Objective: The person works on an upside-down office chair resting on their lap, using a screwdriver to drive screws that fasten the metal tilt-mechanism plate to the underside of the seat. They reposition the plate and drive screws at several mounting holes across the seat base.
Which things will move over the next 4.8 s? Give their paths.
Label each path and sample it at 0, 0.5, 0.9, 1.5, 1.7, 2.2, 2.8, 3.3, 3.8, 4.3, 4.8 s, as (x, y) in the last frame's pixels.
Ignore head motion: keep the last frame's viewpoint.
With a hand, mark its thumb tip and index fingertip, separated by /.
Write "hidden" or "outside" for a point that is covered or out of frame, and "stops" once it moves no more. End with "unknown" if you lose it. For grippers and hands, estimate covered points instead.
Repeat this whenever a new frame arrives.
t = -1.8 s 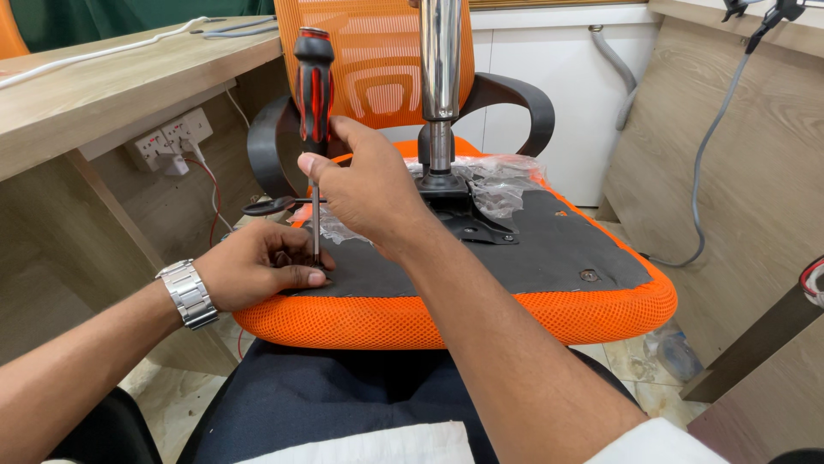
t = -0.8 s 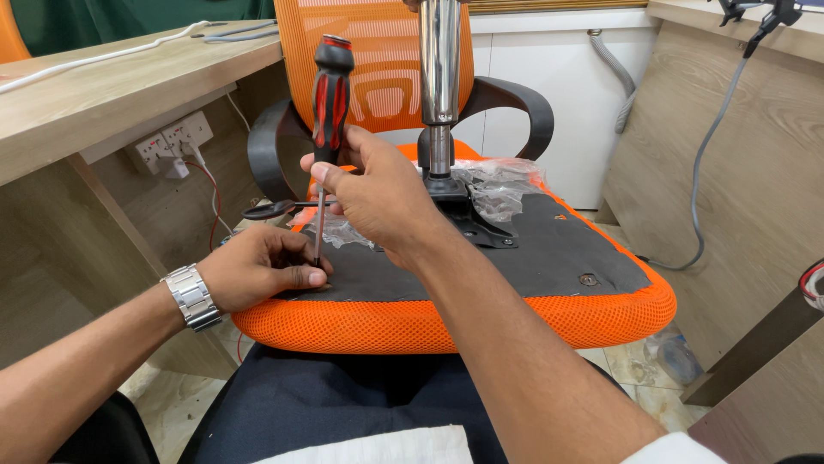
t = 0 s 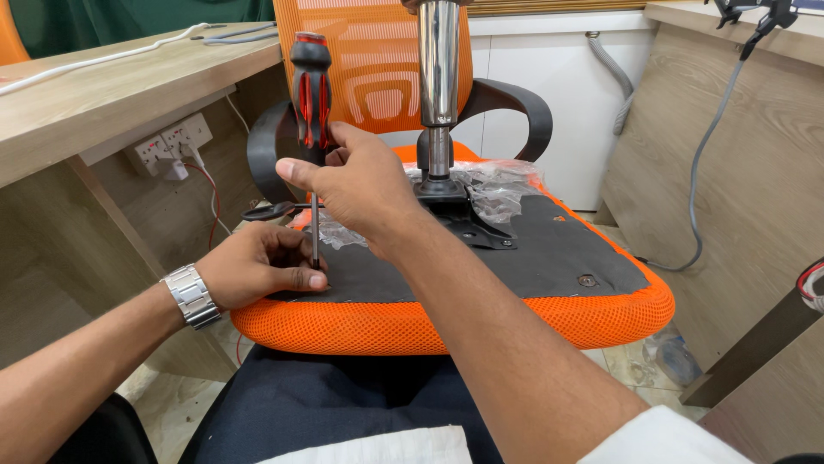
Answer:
red and black screwdriver: (313, 146) (318, 151) (315, 152) (313, 148) (314, 150) (315, 149) (314, 169) (345, 152) (364, 166) (358, 157) (352, 152)
small dark screw: hidden (312, 268) (309, 278) (311, 273) (311, 276) (314, 270) (325, 288) (331, 285) (343, 279) (334, 275) (327, 266)
left hand: (321, 283)/(319, 275) (313, 286)/(310, 278) (264, 193)/(315, 258) (302, 281)/(325, 258) (306, 287)/(325, 273) (309, 279)/(327, 262) (317, 295)/(333, 281) (316, 287)/(327, 275) (332, 284)/(327, 282) (330, 290)/(336, 275) (322, 267)/(326, 276)
right hand: (283, 168)/(298, 159) (285, 161)/(301, 157) (294, 171)/(309, 162) (297, 166)/(304, 139) (295, 164)/(306, 143) (308, 161)/(309, 130) (287, 184)/(315, 158) (317, 149)/(344, 139) (341, 171)/(367, 152) (333, 161)/(361, 147) (327, 154)/(356, 141)

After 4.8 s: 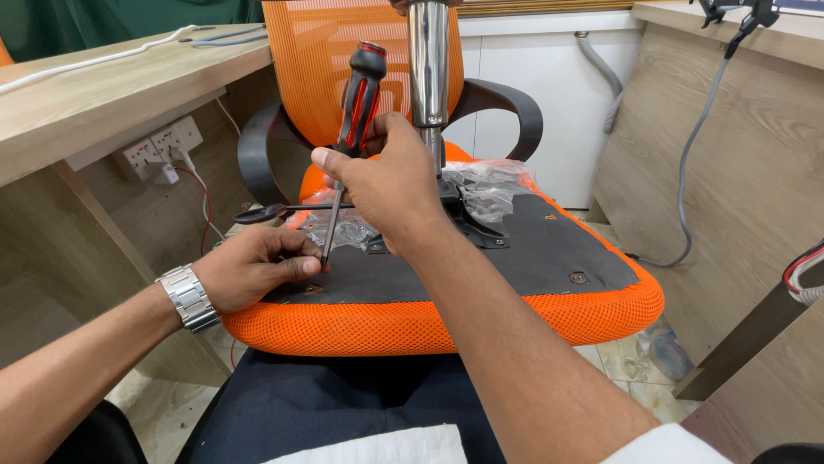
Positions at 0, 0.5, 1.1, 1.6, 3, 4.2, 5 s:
red and black screwdriver: (346, 151) (343, 153) (321, 150) (319, 150) (304, 154) (317, 160) (312, 163)
small dark screw: (323, 266) (320, 275) (315, 269) (310, 272) (311, 280) stops
left hand: (318, 267)/(323, 275) (314, 286)/(320, 276) (314, 281)/(327, 275) (303, 275)/(323, 261) (314, 261)/(328, 247) (319, 247)/(327, 237) (319, 249)/(328, 243)
right hand: (321, 154)/(350, 141) (315, 157)/(347, 141) (311, 168)/(317, 131) (311, 165)/(331, 113) (292, 161)/(297, 156) (284, 176)/(308, 172) (290, 179)/(309, 167)

